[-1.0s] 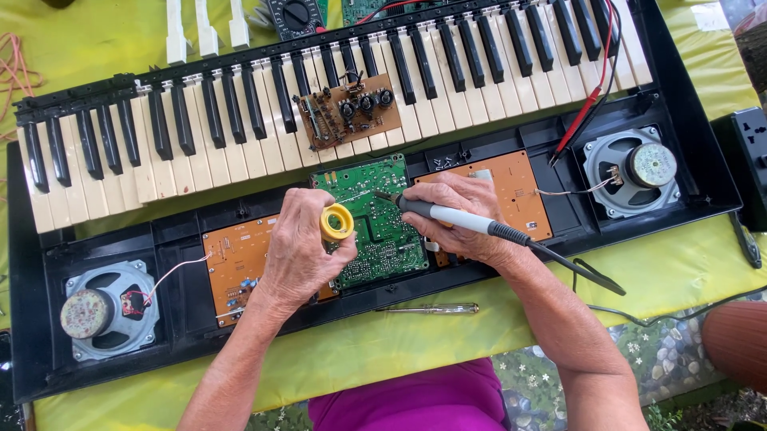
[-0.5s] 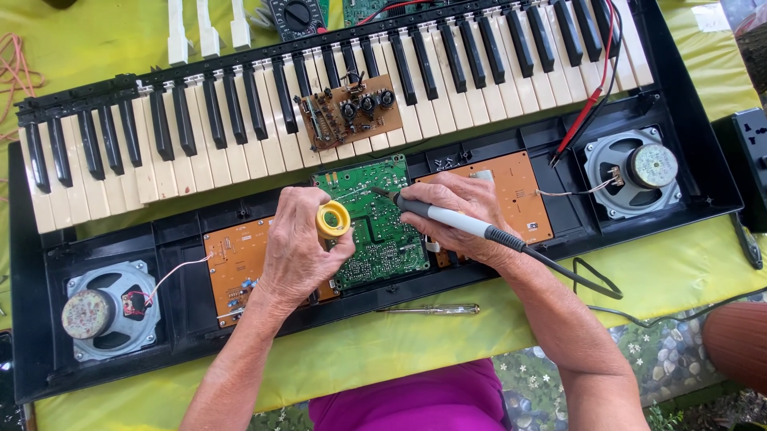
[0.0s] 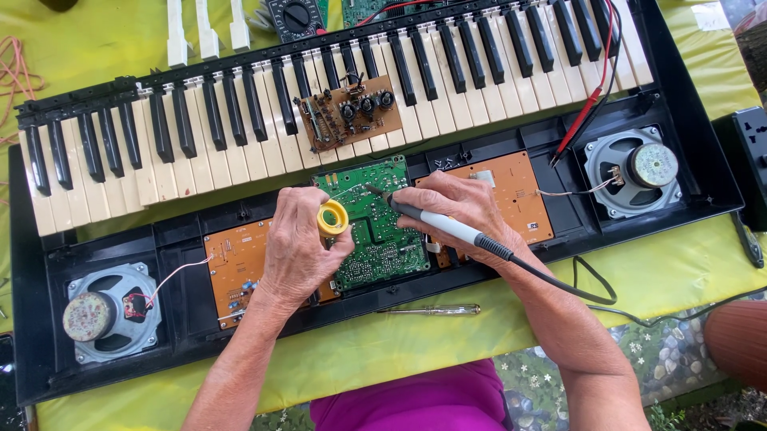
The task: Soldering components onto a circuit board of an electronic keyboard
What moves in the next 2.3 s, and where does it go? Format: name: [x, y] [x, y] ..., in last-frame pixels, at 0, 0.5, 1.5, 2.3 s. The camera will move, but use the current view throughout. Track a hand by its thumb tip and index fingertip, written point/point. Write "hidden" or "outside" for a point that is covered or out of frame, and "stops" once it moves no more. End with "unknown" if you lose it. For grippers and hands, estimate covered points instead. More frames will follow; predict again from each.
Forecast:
yellow solder wire spool: [332, 218] [332, 223] [334, 231] [336, 236]
left hand: [340, 224]/[327, 200] [341, 230]/[327, 206] [344, 238]/[332, 214] [348, 241]/[334, 220]
right hand: [401, 213]/[396, 195] [398, 214]/[395, 195] [403, 216]/[403, 198] [403, 224]/[410, 203]

